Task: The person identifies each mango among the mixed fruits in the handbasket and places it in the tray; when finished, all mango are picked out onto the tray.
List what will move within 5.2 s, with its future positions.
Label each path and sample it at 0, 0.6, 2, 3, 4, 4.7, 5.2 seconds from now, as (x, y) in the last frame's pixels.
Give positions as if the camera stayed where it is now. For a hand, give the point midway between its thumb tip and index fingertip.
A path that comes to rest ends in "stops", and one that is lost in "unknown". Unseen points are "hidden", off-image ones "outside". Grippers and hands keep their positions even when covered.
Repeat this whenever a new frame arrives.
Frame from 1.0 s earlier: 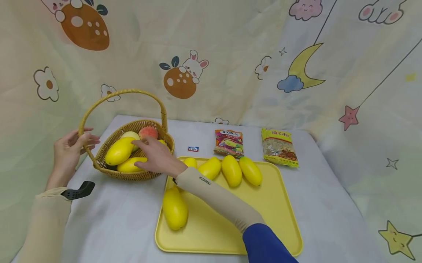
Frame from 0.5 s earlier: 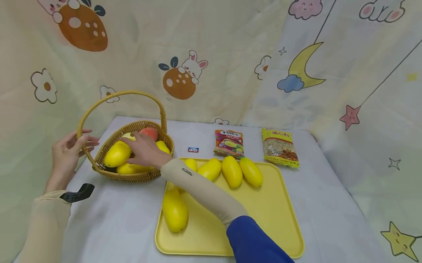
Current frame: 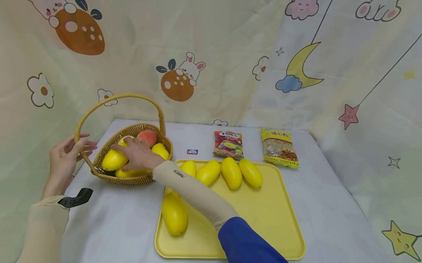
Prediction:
yellow mango: (117, 158) (116, 160) (159, 171) (198, 209) (199, 217) stops
right hand: (114, 160) (110, 163) (157, 175) (198, 217) (199, 225) (177, 201) (144, 170)

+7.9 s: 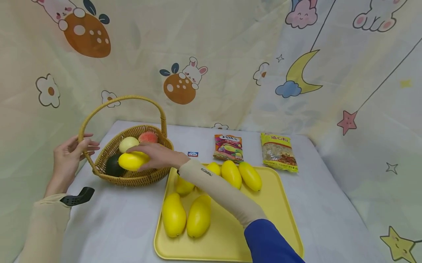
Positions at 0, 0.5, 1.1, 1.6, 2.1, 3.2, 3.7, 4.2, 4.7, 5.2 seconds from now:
yellow mango: (136, 161) (163, 167) (192, 179) (215, 190) (224, 196) (226, 205) stops
right hand: (132, 162) (160, 169) (191, 182) (213, 193) (223, 200) (224, 206) (218, 196) (196, 177) (174, 161) (152, 154)

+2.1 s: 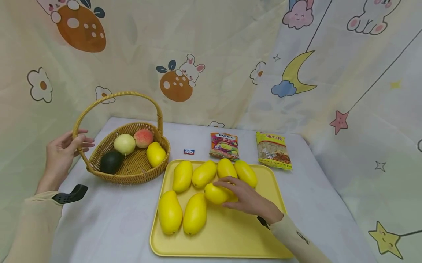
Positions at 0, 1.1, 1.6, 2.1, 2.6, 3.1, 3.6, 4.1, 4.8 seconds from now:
yellow mango: (221, 193) (222, 202) stops
right hand: (219, 197) (220, 203) (214, 193) (193, 175) (171, 159) (148, 151) (145, 154) (146, 158) (145, 158)

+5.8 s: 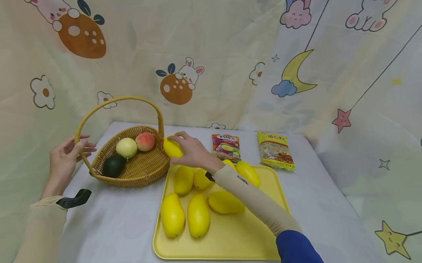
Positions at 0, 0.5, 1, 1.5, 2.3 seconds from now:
yellow mango: (175, 148) (209, 164) (228, 173) (245, 188) hidden
right hand: (170, 150) (204, 165) (224, 175) (241, 188) unknown

